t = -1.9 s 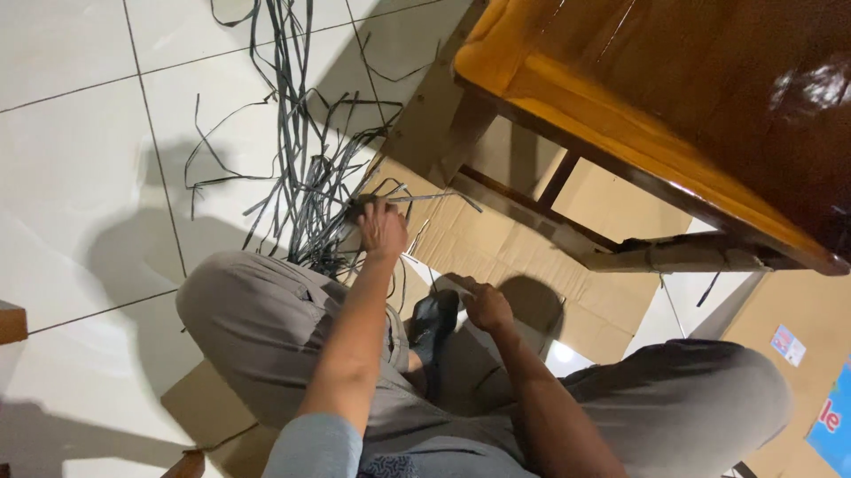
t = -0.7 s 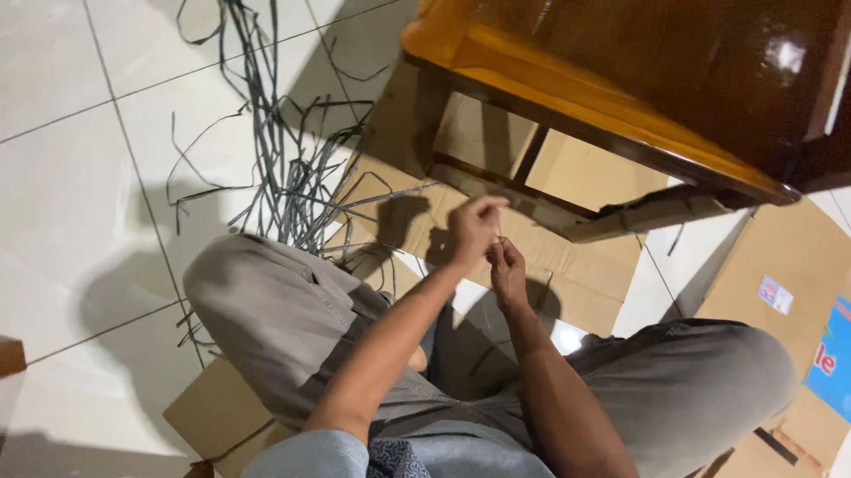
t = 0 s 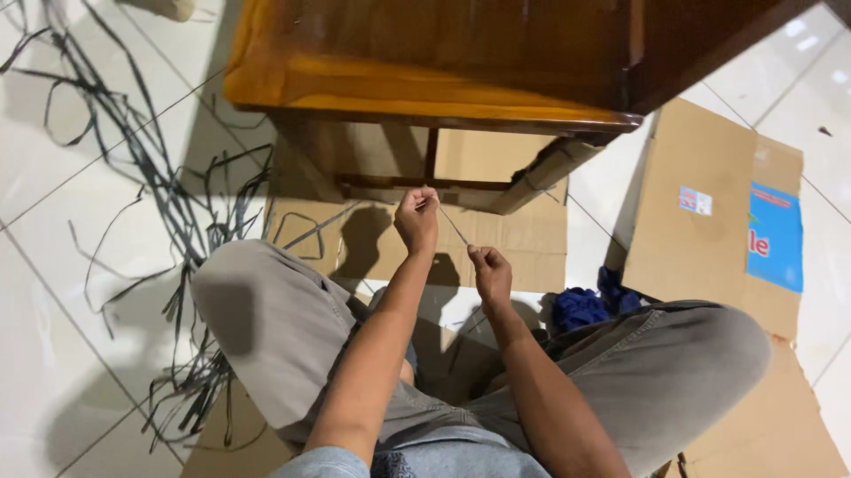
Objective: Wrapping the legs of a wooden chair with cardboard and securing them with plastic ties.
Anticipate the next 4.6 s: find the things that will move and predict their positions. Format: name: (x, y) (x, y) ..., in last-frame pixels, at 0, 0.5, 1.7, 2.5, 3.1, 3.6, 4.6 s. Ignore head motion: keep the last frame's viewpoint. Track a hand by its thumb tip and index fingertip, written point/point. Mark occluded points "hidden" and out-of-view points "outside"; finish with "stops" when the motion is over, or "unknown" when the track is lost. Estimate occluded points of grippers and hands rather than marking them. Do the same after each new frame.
black plastic tie: (455, 228) (506, 222) (494, 211) (492, 223) (484, 226) (496, 237) (486, 247)
left hand: (434, 201)/(434, 195) (478, 217)/(477, 211) (479, 221)/(475, 210) (475, 223)/(467, 226) (462, 226)/(458, 225) (486, 236)/(486, 233) (491, 242)/(488, 242)
right hand: (468, 245)/(473, 258) (519, 258)/(515, 265) (517, 201)/(514, 199) (515, 207)/(514, 205) (513, 215)/(511, 212) (514, 239)/(510, 237) (487, 269)/(485, 265)

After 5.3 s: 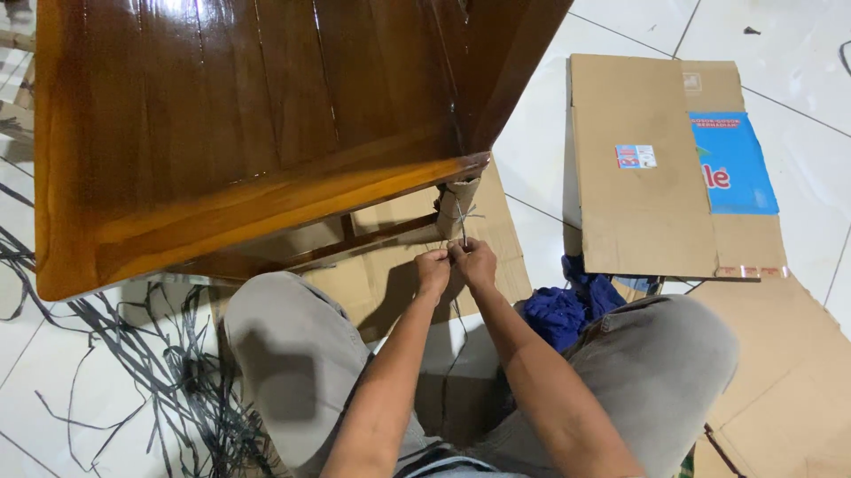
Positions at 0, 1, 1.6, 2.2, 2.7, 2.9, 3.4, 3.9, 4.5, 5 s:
left hand: (450, 259)/(455, 253) (445, 250)/(446, 248) (446, 242)/(444, 245) (446, 236)/(446, 233) (448, 249)/(449, 234) (448, 250)/(447, 243) (434, 239)/(433, 240) (438, 242)/(451, 246) (447, 242)/(445, 239) (444, 246)/(447, 238)
right hand: (451, 245)/(456, 246) (457, 257)/(449, 245) (453, 250)/(454, 248) (452, 244)/(457, 242) (452, 244)/(452, 240) (451, 247)/(450, 241) (471, 236)/(475, 236) (468, 238)/(466, 233) (469, 239)/(460, 242) (467, 244)/(462, 243)

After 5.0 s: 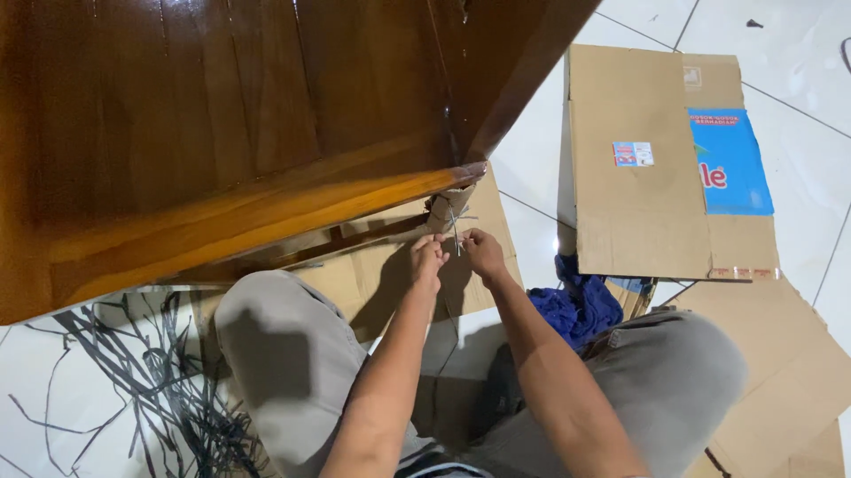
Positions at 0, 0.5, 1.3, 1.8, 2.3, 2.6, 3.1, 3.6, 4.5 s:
left hand: (439, 243)/(442, 236) (449, 243)/(448, 241) (443, 250)/(446, 242) (438, 238)/(441, 236) (444, 226)/(440, 229) (446, 226)/(438, 233) (447, 230)/(444, 231) (444, 238)/(441, 231) (430, 227)/(424, 229)
right hand: (463, 243)/(457, 241) (451, 257)/(451, 255) (450, 236)/(453, 236) (451, 241)/(446, 237) (446, 239)/(447, 236) (447, 240)/(452, 241) (449, 240)/(450, 236) (445, 252)/(447, 238) (458, 249)/(459, 238)

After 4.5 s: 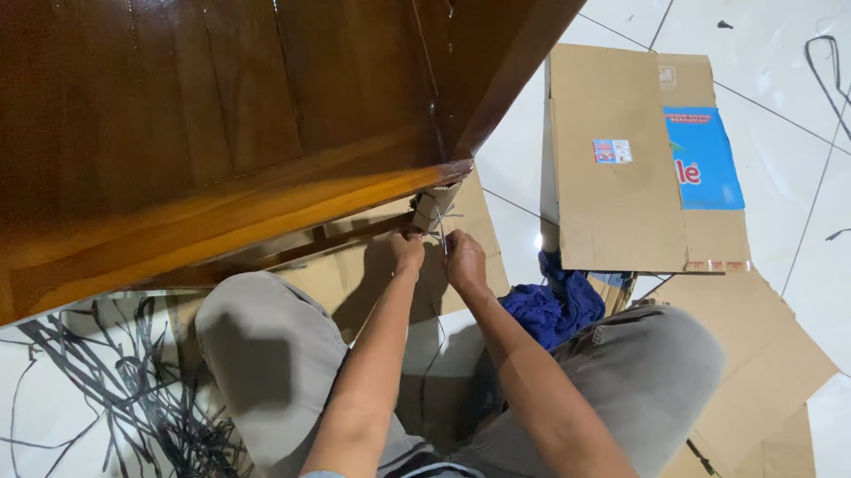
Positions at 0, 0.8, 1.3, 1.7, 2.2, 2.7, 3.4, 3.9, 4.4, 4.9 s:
varnished wooden chair: (215, 117) (215, 117) (215, 117) (215, 117) (228, 120) (230, 84) (225, 85) (276, 72) stops
black plastic tie: (433, 238) (431, 242) (420, 174) stops
left hand: (417, 231)/(411, 232) (413, 230)/(409, 230) (377, 230)/(378, 230) (290, 244)/(288, 241) (201, 281)/(179, 300) (187, 257)/(157, 241) (213, 292)/(185, 312) (232, 309)/(222, 305) (302, 313)/(300, 297) (394, 300)/(392, 284)
right hand: (447, 254)/(447, 243) (445, 259)/(448, 259) (471, 219)/(474, 213) (464, 192)/(494, 169) (470, 185)/(496, 164) (453, 154)/(474, 135) (440, 100)/(453, 80) (435, 139)/(451, 122) (409, 259)/(407, 245) (439, 283)/(439, 270)

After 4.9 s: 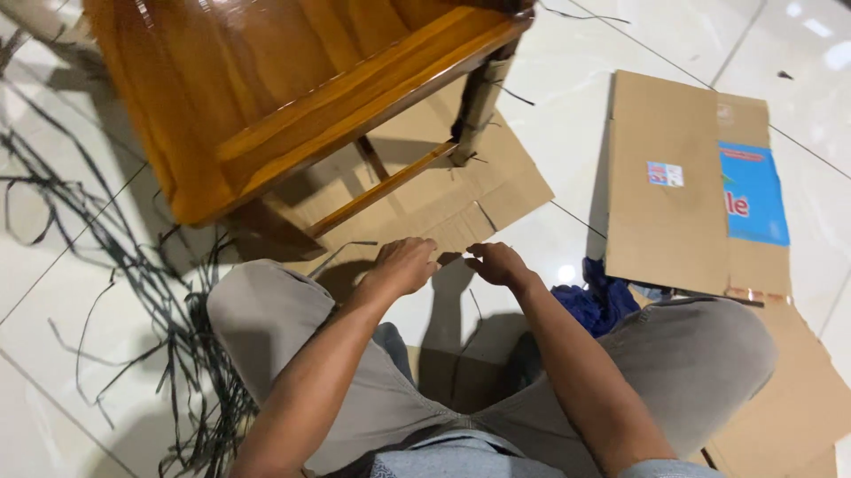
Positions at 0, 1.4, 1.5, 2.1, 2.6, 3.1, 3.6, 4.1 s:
folded cardboard strip: hidden (670, 352) (670, 352) (657, 358) (670, 330) (571, 208) (490, 204) (423, 191)
left hand: (432, 262)/(430, 250) (528, 284)/(533, 270) (528, 284)/(533, 270) (528, 288)/(533, 273) (531, 280)/(538, 264) (508, 229)/(529, 211) (443, 230)/(444, 221) (398, 215)/(400, 209)
right hand: (469, 262)/(469, 253) (630, 321)/(641, 338) (632, 325)/(644, 346) (637, 351)/(655, 371) (631, 301)/(655, 306) (539, 238)/(541, 219) (470, 231)/(461, 233) (452, 215)/(454, 208)

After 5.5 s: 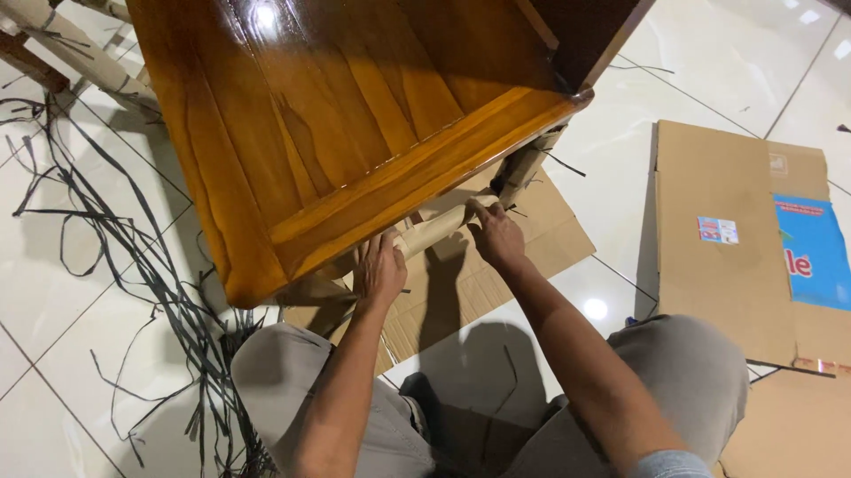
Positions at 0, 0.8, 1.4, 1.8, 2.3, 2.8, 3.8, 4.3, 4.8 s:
folded cardboard strip: (432, 230) (434, 227) (440, 245) (420, 263) stops
left hand: (397, 251)/(395, 235) (395, 260)/(389, 247) (419, 268)/(409, 234) (451, 291)/(452, 276) (453, 303)/(449, 291) (467, 297)/(464, 281) (503, 275)/(500, 270) (498, 282)/(501, 275) (500, 272)/(504, 253)
right hand: (470, 227)/(469, 204) (472, 232)/(474, 200) (470, 279)/(464, 245) (476, 303)/(465, 288) (464, 315)/(457, 299) (464, 315)/(464, 312) (500, 285)/(507, 283) (536, 258)/(534, 247) (561, 220)/(559, 209)

